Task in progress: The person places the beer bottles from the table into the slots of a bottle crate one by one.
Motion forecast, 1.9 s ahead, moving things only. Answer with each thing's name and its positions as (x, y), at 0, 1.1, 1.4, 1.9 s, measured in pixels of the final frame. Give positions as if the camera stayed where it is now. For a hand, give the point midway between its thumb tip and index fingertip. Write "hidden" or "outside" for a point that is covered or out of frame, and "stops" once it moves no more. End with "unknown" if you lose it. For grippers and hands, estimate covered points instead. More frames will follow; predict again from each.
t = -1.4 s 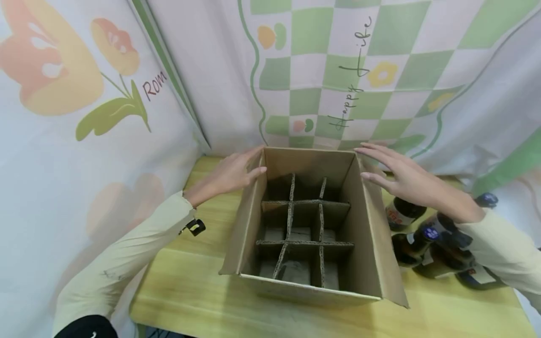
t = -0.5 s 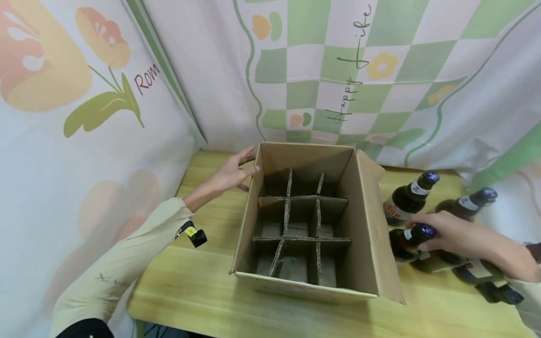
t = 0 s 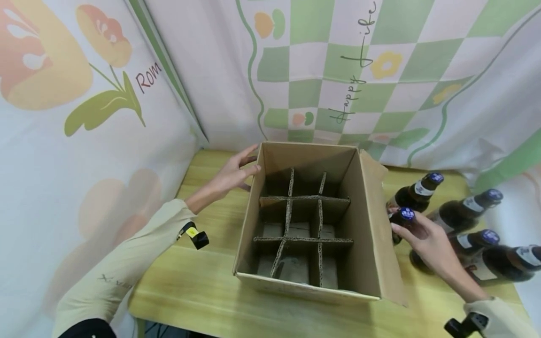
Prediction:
brown beer bottle with blue cap: (397, 225) (422, 198) (428, 204) (451, 173)
right hand: (404, 220) (439, 187) (465, 174) (507, 131)

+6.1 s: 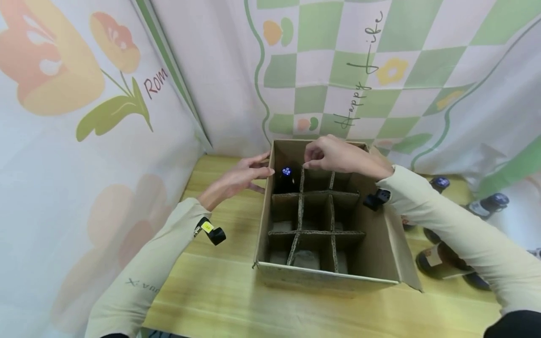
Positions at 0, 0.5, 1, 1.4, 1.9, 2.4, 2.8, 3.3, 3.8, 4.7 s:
cardboard box with dividers: (324, 216) (321, 216) (321, 215) (321, 215) (318, 222) (313, 218) (318, 214) stops
brown beer bottle with blue cap: (424, 200) (424, 200) (424, 200) (426, 203) (420, 197) (417, 198) (422, 200) (420, 198) (421, 194) (487, 165)
right hand: (318, 167) (348, 143) (415, 153) (439, 172) (443, 178) (442, 177) (439, 179) (433, 179) (435, 173) (510, 120)

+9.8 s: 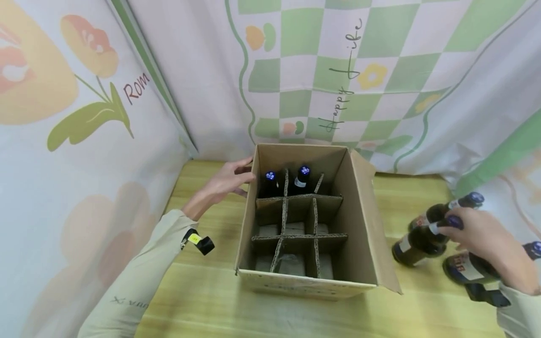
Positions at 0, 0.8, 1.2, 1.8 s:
brown beer bottle with blue cap: hidden (392, 197) (393, 193) (405, 192)

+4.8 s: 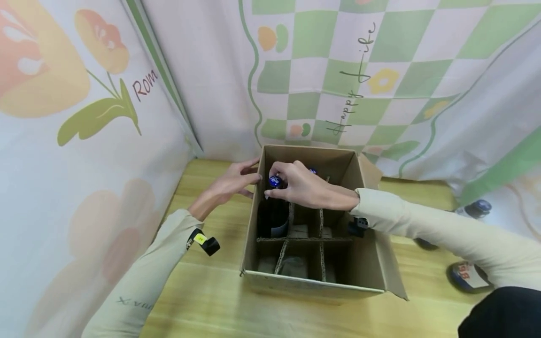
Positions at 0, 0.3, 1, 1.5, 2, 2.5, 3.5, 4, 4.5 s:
brown beer bottle with blue cap: (275, 212) (273, 219) stops
brown beer bottle with blue cap: (451, 226) (451, 226) (451, 226) (451, 226) (451, 226) (451, 226) (451, 226) (449, 228) (441, 219)
right hand: (279, 188) (279, 201) (279, 212) (292, 195) (323, 174) (364, 162) (485, 172) (483, 194) (461, 193)

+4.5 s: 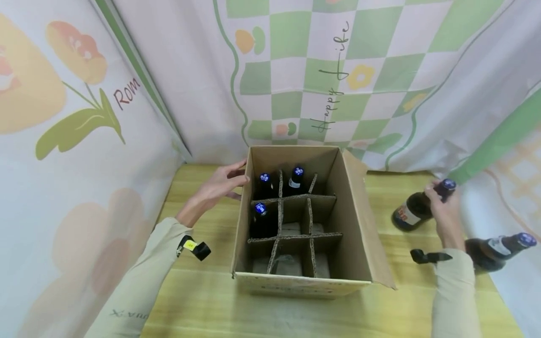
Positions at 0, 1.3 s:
brown beer bottle with blue cap: (420, 207) (410, 187)
right hand: (442, 182) (442, 159)

